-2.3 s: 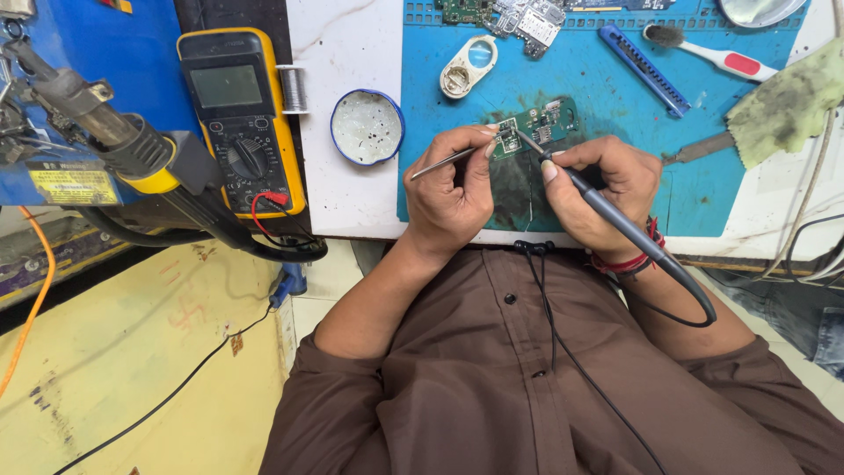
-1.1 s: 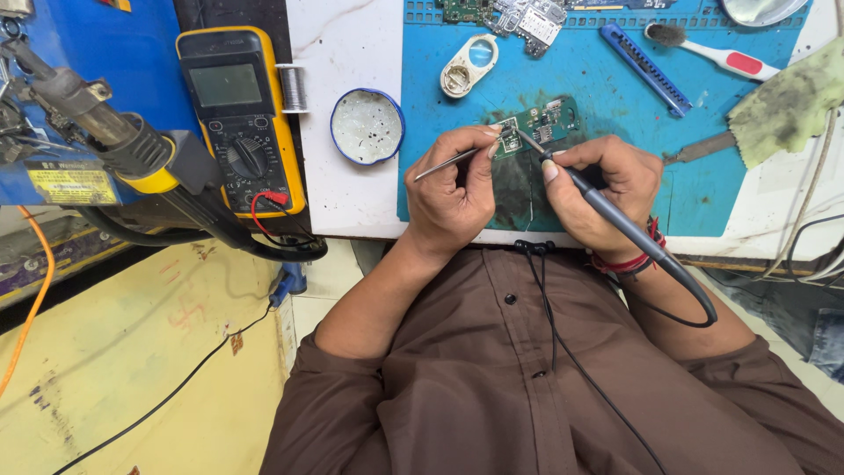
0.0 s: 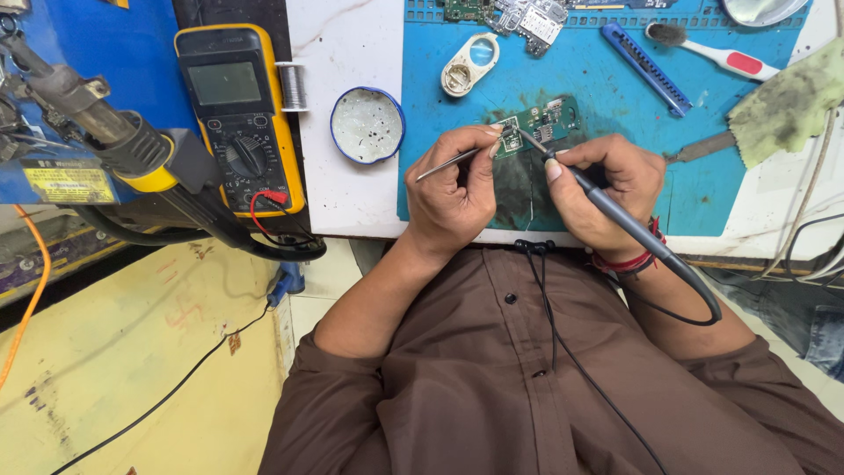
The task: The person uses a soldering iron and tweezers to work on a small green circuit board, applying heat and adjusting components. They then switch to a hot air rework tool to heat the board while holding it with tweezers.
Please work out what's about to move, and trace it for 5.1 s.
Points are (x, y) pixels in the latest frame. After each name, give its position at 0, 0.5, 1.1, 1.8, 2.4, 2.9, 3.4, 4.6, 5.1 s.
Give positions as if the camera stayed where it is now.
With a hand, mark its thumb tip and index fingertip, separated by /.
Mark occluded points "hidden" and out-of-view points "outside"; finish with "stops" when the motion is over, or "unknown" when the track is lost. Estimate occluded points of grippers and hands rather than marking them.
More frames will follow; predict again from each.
small green circuit board: (535, 127) (535, 127) (535, 127) (535, 127) (528, 140) (529, 157) (522, 142) stops
metal tweezers: (462, 157) (461, 156) (462, 157) (464, 156) (437, 150) (434, 159) (451, 149) (464, 155) (463, 155)
gray soldering iron: (603, 201) (605, 200) (602, 199) (602, 199) (584, 182) (566, 206) (622, 202) (612, 199) (611, 199)
left hand: (492, 142)/(488, 133) (492, 141)/(487, 132) (493, 141)/(487, 133) (493, 140)/(488, 131) (477, 139)/(469, 128) (472, 150)/(464, 141) (486, 143)/(482, 135) (498, 146)/(494, 137) (498, 146)/(493, 136)
right hand: (556, 161)/(569, 159) (557, 160)/(570, 160) (557, 160)/(569, 158) (555, 159)/(567, 157) (557, 165)/(573, 111) (522, 181)/(554, 138) (571, 163)/(583, 155) (562, 165)/(570, 158) (562, 165)/(569, 159)

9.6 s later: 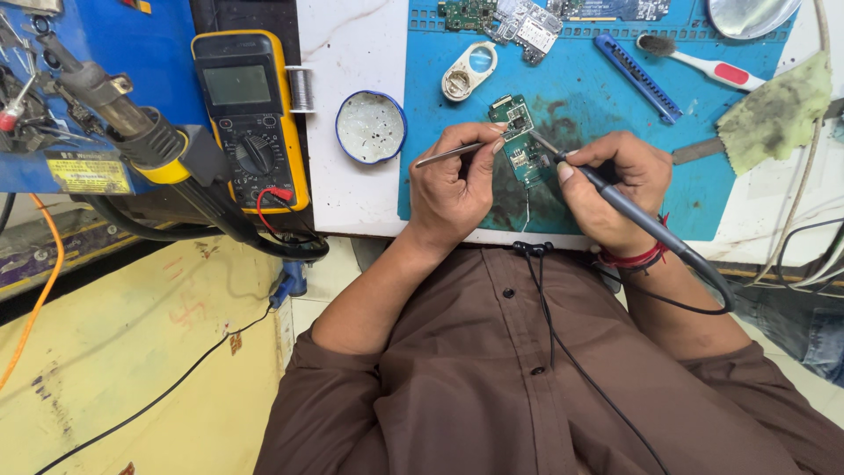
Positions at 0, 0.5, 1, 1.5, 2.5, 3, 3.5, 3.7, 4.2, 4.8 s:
metal tweezers: (462, 150) (457, 148) (458, 148) (454, 149) (263, 327) (292, 333) (368, 296) (394, 266) (680, 228) (648, 258)
left hand: (498, 139)/(492, 132) (493, 138)/(489, 130) (496, 139)/(492, 129) (495, 141)/(487, 130) (283, 309)/(271, 298) (314, 310)/(305, 304) (396, 283)/(395, 275) (416, 264)/(412, 254) (426, 265)/(417, 245) (244, 232)/(219, 226)

